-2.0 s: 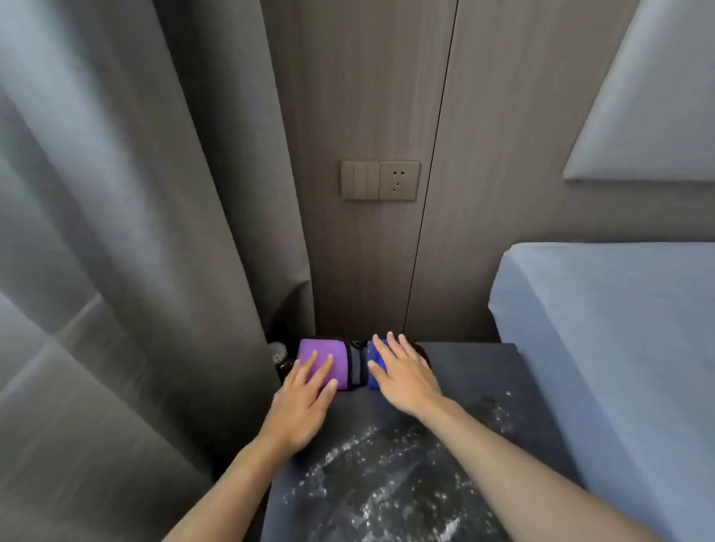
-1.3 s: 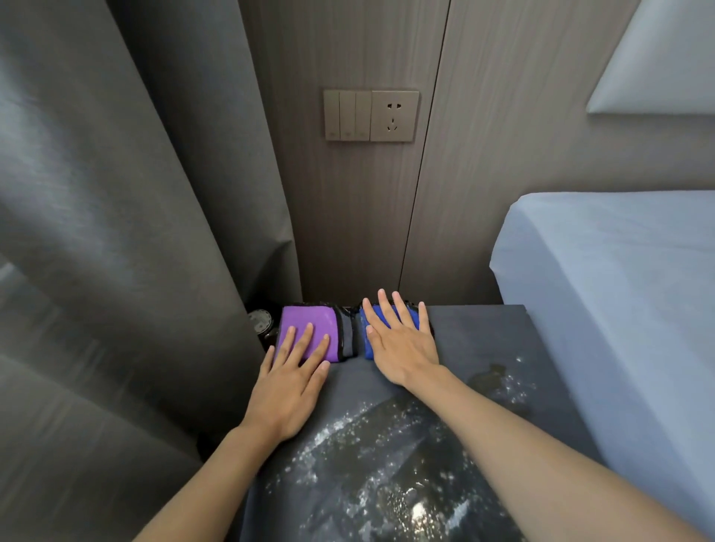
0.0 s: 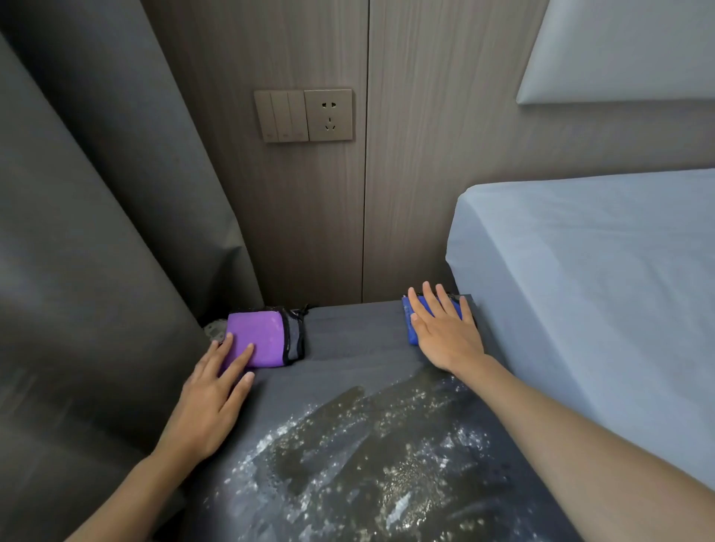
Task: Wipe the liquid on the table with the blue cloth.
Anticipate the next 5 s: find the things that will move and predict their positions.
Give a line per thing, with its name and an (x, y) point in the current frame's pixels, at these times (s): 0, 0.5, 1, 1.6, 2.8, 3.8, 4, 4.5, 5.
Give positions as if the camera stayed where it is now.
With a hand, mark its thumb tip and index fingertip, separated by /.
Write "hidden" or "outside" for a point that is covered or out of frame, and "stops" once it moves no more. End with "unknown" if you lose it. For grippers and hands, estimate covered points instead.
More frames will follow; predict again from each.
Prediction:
blue and gray cloth: (436, 320) (447, 349) (377, 378) (307, 407) (243, 439) (270, 478) (263, 466) (280, 462) (309, 470)
left hand: (247, 374)/(251, 343) (238, 389)/(241, 360) (225, 381)/(240, 355) (211, 384)/(231, 359) (217, 388)/(229, 367) (223, 380)/(230, 378) (226, 383)/(217, 359) (236, 389)/(247, 357) (238, 390)/(249, 361)
right hand: (417, 312)/(414, 284) (424, 345)/(427, 315) (348, 377)/(352, 342) (274, 408)/(279, 366) (241, 405)/(245, 364) (270, 458)/(226, 436) (251, 445)/(281, 391) (246, 433)/(279, 384) (271, 463)/(267, 407)

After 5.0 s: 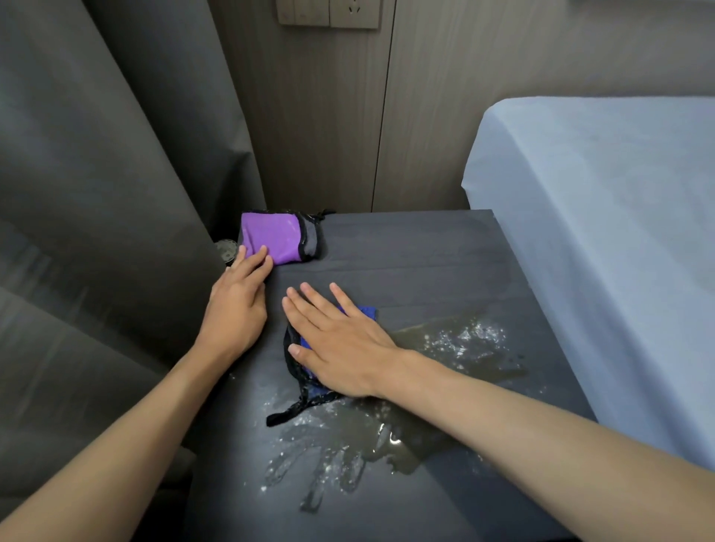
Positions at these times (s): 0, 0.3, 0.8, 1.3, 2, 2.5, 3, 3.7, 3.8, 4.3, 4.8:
blue and gray cloth: (331, 353) (360, 347) (423, 332) (490, 318) (517, 348) (519, 359) (509, 373) (467, 385) (453, 388) (363, 386) (282, 383)
left hand: (255, 285)/(266, 259) (257, 285)/(267, 259) (257, 286)/(267, 260) (255, 286)/(265, 260) (257, 286)/(265, 263) (255, 287)/(265, 260) (257, 286)/(266, 261) (255, 284)/(266, 260) (256, 284)/(268, 260) (270, 263)/(269, 252) (262, 257)/(273, 257)
right hand: (294, 343)/(287, 295) (327, 340)/(316, 295) (393, 324)/(374, 285) (468, 298)/(446, 266) (512, 330)/(518, 288) (506, 341)/(479, 305) (494, 351)/(508, 314) (448, 366)/(474, 328) (435, 367)/(468, 334) (346, 368)/(390, 344) (254, 359)/(289, 313)

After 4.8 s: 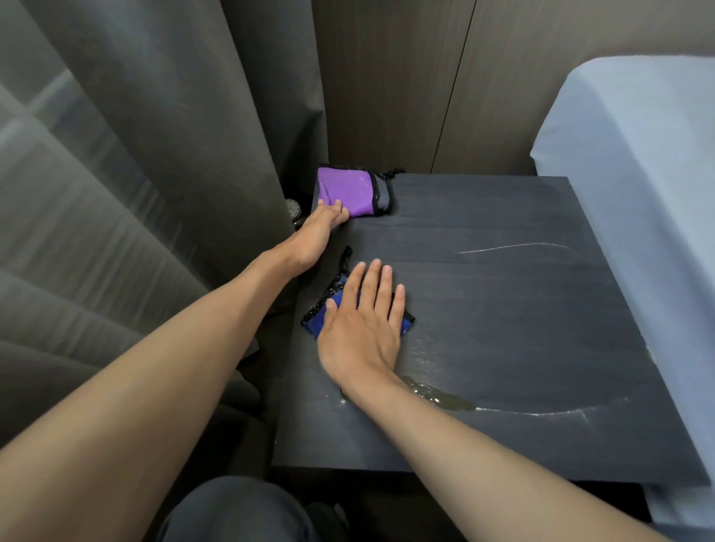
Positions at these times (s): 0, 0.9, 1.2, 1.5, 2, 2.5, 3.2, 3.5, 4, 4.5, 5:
blue and gray cloth: (356, 320) (354, 403) (370, 396) (384, 396) (465, 402) (537, 405) (589, 405) (597, 402) (605, 408) (600, 398) (622, 380)
left hand: (342, 206)/(346, 211) (360, 220)/(349, 206) (362, 223)/(350, 209) (362, 226)/(351, 210) (362, 231)/(351, 211) (362, 233)/(351, 211) (354, 231)/(348, 212) (353, 231)/(347, 211) (359, 240)/(349, 214) stops
right hand: (333, 296)/(366, 259) (346, 370)/(309, 322) (312, 376)/(340, 326) (337, 417)/(330, 358) (426, 433)/(401, 375) (496, 437)/(464, 379) (557, 414)/(518, 368) (569, 407)/(529, 360) (601, 389)/(553, 340) (562, 403)/(528, 356) (606, 368)/(573, 313)

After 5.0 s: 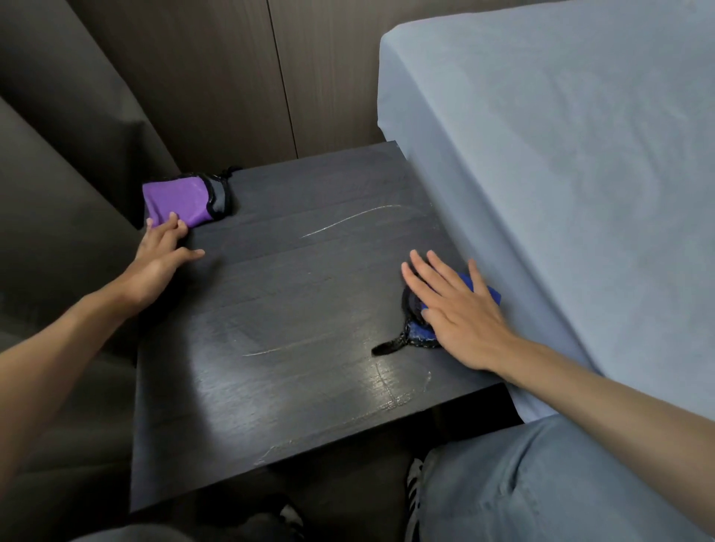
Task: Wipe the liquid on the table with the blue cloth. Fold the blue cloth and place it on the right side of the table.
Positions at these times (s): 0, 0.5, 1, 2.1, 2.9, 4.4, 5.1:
blue and gray cloth: (449, 310) (453, 323) (466, 330) (318, 388) (178, 391) (157, 162) (179, 29)
left hand: (197, 256)/(190, 228) (196, 253)/(191, 226) (194, 259)/(193, 236) (196, 253)/(190, 228) (190, 247)/(191, 221) (107, 93)/(105, 110) outside
right hand: (432, 304)/(406, 264) (438, 305)/(399, 291) (455, 316)/(460, 274) (283, 376)/(311, 324) (128, 386)/(163, 322) outside outside

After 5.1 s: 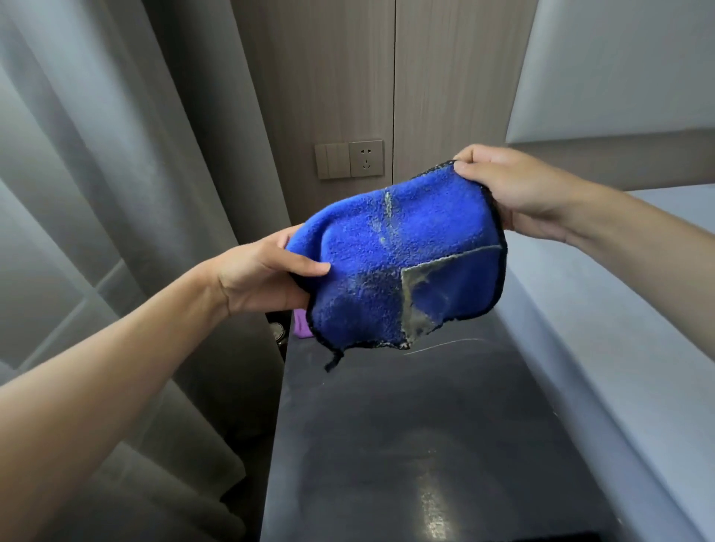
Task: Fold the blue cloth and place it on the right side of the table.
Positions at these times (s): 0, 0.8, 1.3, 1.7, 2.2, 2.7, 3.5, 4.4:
blue and gray cloth: (399, 259) (382, 254) (387, 267) (376, 259) (365, 210) (380, 244) (448, 270) (408, 255)
left hand: (330, 277)/(368, 239) (326, 217)/(343, 207) (332, 259)/(346, 243) (319, 232)/(340, 216) (281, 201)/(288, 171) (295, 218)/(302, 212) (428, 277)/(446, 260) (386, 243)/(408, 225)
right hand: (454, 168)/(452, 178) (453, 219)/(448, 214) (450, 254)/(442, 262) (440, 263)/(430, 246) (470, 203)/(467, 197) (483, 211)/(471, 232) (437, 214)/(385, 167) (427, 245)/(427, 205)

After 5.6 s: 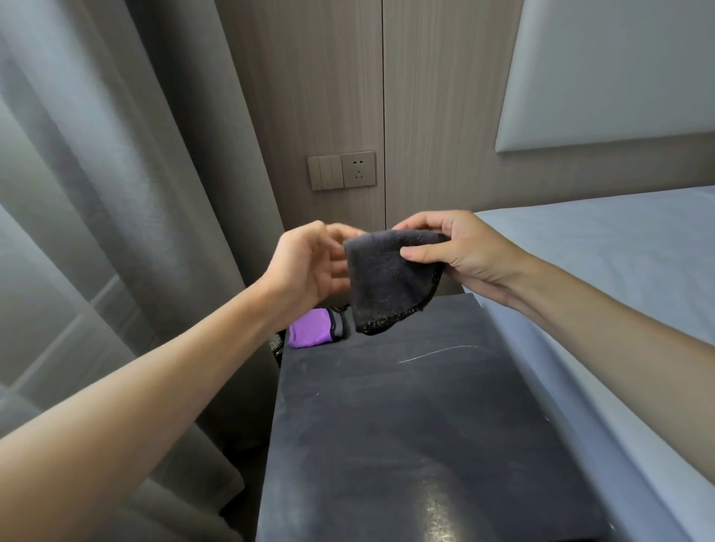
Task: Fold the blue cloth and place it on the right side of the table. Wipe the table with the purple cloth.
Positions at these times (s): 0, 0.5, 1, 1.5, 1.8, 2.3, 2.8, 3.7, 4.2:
blue and gray cloth: (393, 277) (428, 330) (439, 273) (454, 302) (450, 307) stops
purple cloth: (316, 326) (316, 326) (316, 326) (316, 326) (316, 326) (316, 326) (316, 325) (373, 318) (404, 317)
left hand: (350, 246)/(370, 246) (405, 314)/(399, 310) (420, 261)/(416, 259) (432, 311)/(435, 305) (433, 328)/(433, 328) (356, 308)/(360, 307) (301, 320)/(304, 313) (376, 316)/(366, 296) (396, 300)/(390, 290)
right hand: (403, 256)/(393, 241) (441, 316)/(440, 319) (455, 262)/(445, 262) (474, 309)/(454, 302) (467, 313)/(464, 319) (433, 304)/(432, 297) (289, 341)/(293, 310) (374, 297)/(355, 302) (379, 318)/(389, 290)

